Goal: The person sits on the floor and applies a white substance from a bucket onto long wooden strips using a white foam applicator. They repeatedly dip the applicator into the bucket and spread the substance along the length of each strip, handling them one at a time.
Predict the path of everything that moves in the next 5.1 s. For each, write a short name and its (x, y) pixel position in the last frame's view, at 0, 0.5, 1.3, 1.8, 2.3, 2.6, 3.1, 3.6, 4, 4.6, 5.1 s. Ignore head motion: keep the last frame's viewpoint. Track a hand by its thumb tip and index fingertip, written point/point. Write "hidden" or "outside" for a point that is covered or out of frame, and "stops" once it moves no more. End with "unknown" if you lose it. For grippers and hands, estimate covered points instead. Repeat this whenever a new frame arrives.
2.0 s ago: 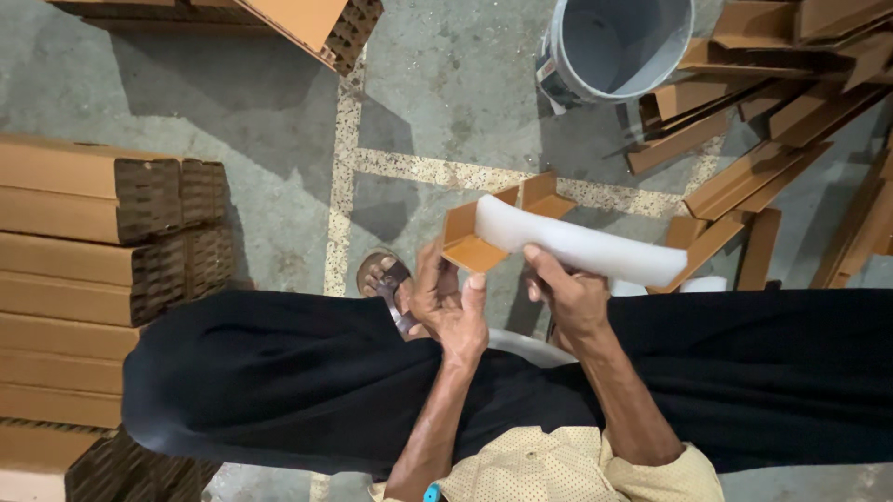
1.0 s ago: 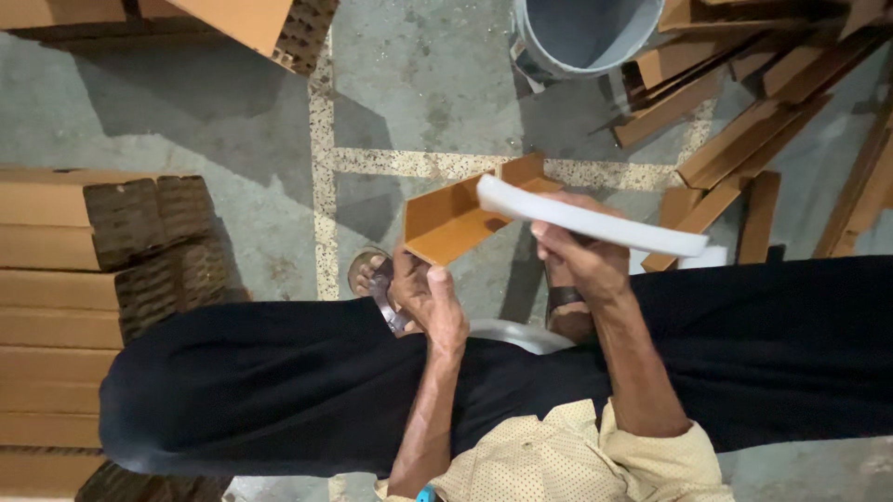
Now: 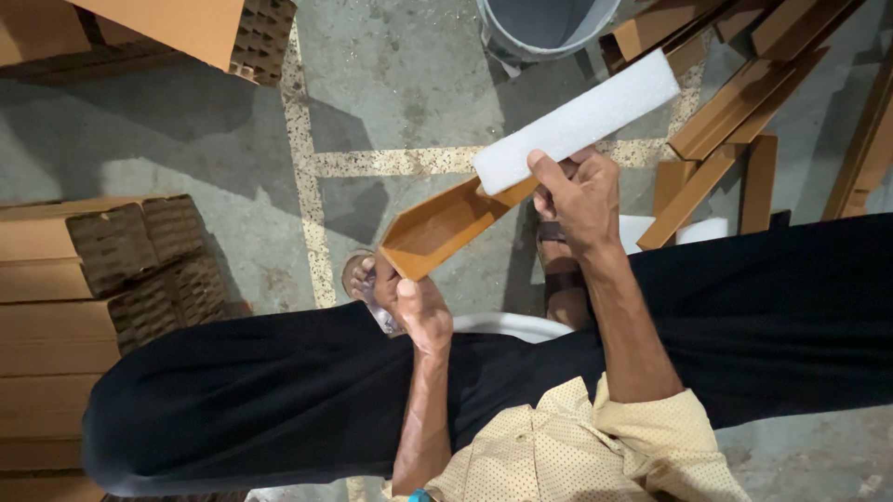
white foam applicator strip: (576, 121) (611, 163) (533, 180) (438, 115) (458, 103) (451, 108) (471, 124) (499, 137) (467, 149) (477, 130) (516, 110)
notched brown angle strip: (472, 212) (464, 209) (439, 185) (441, 168) (474, 176) (472, 176) (467, 174) (462, 172) stops
left hand: (406, 284)/(407, 236) (400, 284)/(405, 232) (463, 199)/(464, 187) (438, 189)/(468, 176) (462, 196)/(486, 178) (467, 200)/(488, 183) (472, 195)/(494, 191) (470, 196)/(489, 193) (468, 195)/(491, 191) (470, 193)/(488, 187) (462, 192)/(483, 188)
right hand: (534, 157)/(531, 159) (545, 186)/(554, 180) (507, 187)/(499, 178) (451, 173)/(450, 149) (461, 161)/(469, 141) (469, 153)/(460, 136) (480, 174)/(481, 159) (517, 188)/(513, 164) (489, 180)/(473, 167) (504, 162)/(476, 154) (550, 164)/(523, 156)

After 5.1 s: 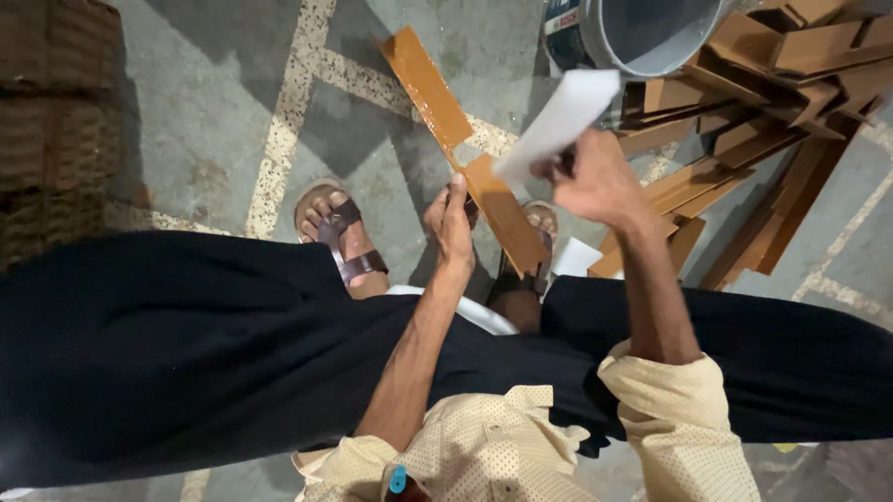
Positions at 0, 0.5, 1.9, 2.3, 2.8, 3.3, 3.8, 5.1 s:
white foam applicator strip: (558, 123) (539, 216) outside outside outside (887, 254) (863, 246) (854, 249)
notched brown angle strip: (462, 156) (450, 130) outside stops
notched brown angle strip: (677, 218) (677, 218) (677, 218) (677, 218) (638, 191) (559, 149) (533, 160) (525, 138)
left hand: (456, 179)/(473, 183) (442, 166)/(459, 161) outside (595, 210)/(581, 203) (558, 209)/(551, 199) (446, 171)/(458, 144) (505, 142)/(493, 88) (569, 122)/(562, 84)
right hand: (571, 183)/(543, 168) (554, 246)/(537, 233) (825, 224)/(847, 208) outside (879, 230)/outside (846, 224)/(877, 211) (813, 214)/(842, 204) (807, 209)/(836, 202)

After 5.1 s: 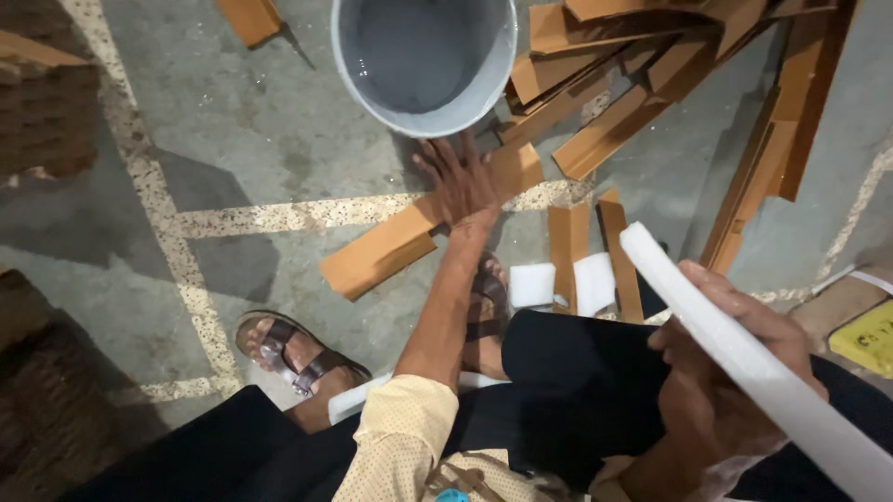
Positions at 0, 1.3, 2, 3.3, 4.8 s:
white foam applicator strip: (754, 365) (716, 292) (620, 213) outside (600, 27)
notched brown angle strip: (430, 219) (453, 259) (413, 273) outside outside
left hand: (489, 158)/(462, 126) (390, 258)/(387, 271) (332, 242)/(317, 241) (374, 387)/(430, 366) (415, 385)/(421, 297)
right hand: (688, 306)/(720, 294) (585, 294)/(606, 279) (545, 237)/(554, 224) (448, 26)/outside (575, 82)/(557, 77)

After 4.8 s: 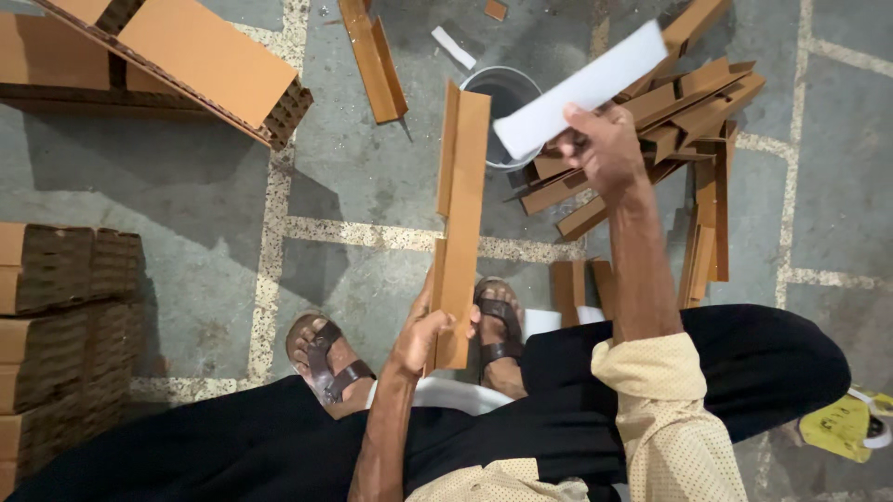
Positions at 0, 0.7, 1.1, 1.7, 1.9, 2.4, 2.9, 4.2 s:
white foam applicator strip: (580, 91) (545, 85) (581, 69) (526, 140) (520, 198) (592, 48) (554, 246) (643, 123)
notched brown angle strip: (458, 230) (475, 230) (478, 234) (461, 244) (460, 235) (475, 243) (482, 243) (494, 244)
left hand: (450, 321)/(458, 260) (460, 337)/(457, 259) (464, 334)/(461, 261) (431, 311)/(450, 260) (434, 308)/(452, 262) (417, 315)/(482, 305) (414, 313)/(483, 314) (450, 332)/(468, 286)
right hand: (569, 115)/(559, 116) (524, 77)/(534, 62) (546, 95)/(549, 83) (509, 187)/(490, 174) (507, 230)/(491, 214) (530, 86)/(531, 82) (500, 234)/(515, 221) (563, 148)/(570, 127)

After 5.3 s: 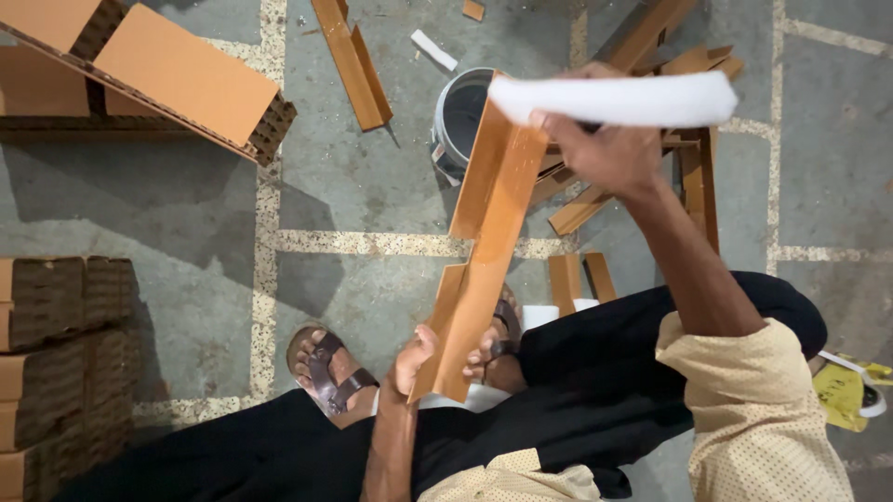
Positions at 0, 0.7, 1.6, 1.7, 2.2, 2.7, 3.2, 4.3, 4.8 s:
white foam applicator strip: (611, 99) (584, 188) (624, 45) (621, 39) (681, 61) (573, 187) (608, 65) (529, 181) (485, 87)
notched brown angle strip: (484, 245) (495, 245) (490, 240) (496, 241) (497, 235) (482, 234) (477, 239) (439, 240) (410, 255)
left hand: (430, 314)/(486, 320) (433, 319)/(494, 325) (445, 343)/(462, 271) (452, 347)/(464, 272) (449, 343)/(465, 271) (444, 331)/(459, 262) (440, 331)/(457, 264) (430, 303)/(426, 257) (407, 319)/(453, 312)
right hand: (543, 118)/(551, 99) (539, 154)/(543, 139) (575, 81)/(577, 67) (577, 83)/(579, 81) (604, 86)/(604, 74) (531, 216)/(525, 201) (564, 97)/(561, 86) (498, 219)/(492, 210) (484, 104)/(481, 93)

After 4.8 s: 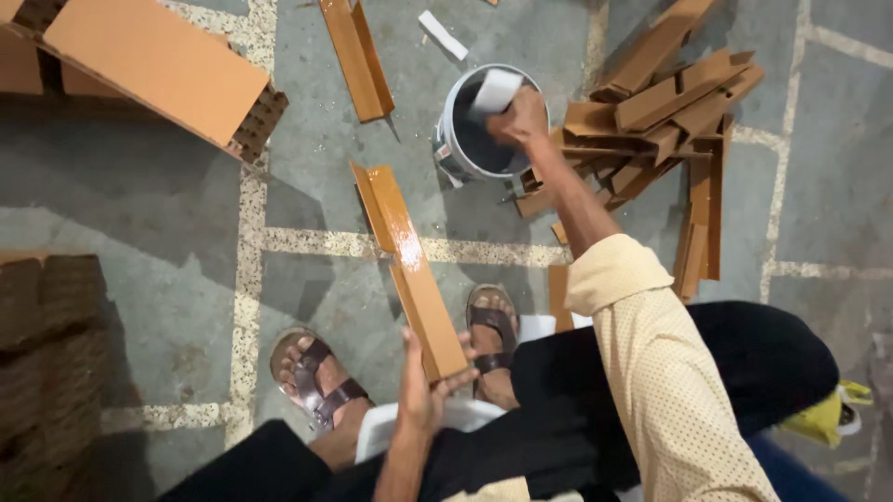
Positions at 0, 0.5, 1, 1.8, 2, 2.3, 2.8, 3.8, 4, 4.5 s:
white foam applicator strip: (494, 95) (503, 84) (525, 157) (419, 237) (428, 150) (387, 164) (399, 206) (472, 235) (443, 231) (524, 233)
notched brown angle strip: (407, 268) (398, 257) (409, 260) (403, 258) (394, 258) (391, 257) (395, 260) (390, 266) (387, 265) (396, 277)
left hand: (402, 335)/(449, 328) (403, 331)/(431, 322) (414, 329)/(433, 319) (412, 329)/(436, 331) (402, 335)/(427, 330) (401, 334)/(428, 334) (402, 328)/(428, 336) (391, 325)/(417, 324) (389, 322)/(411, 337) (391, 336)/(388, 308)
right hand: (491, 113)/(489, 101) (496, 108)/(493, 105) (517, 181)/(520, 188) (412, 243)/(399, 232) (411, 187)/(413, 165) (387, 180)/(383, 170) (411, 240)/(403, 231) (458, 292)/(450, 280) (446, 279)/(440, 261) (493, 286)/(484, 282)

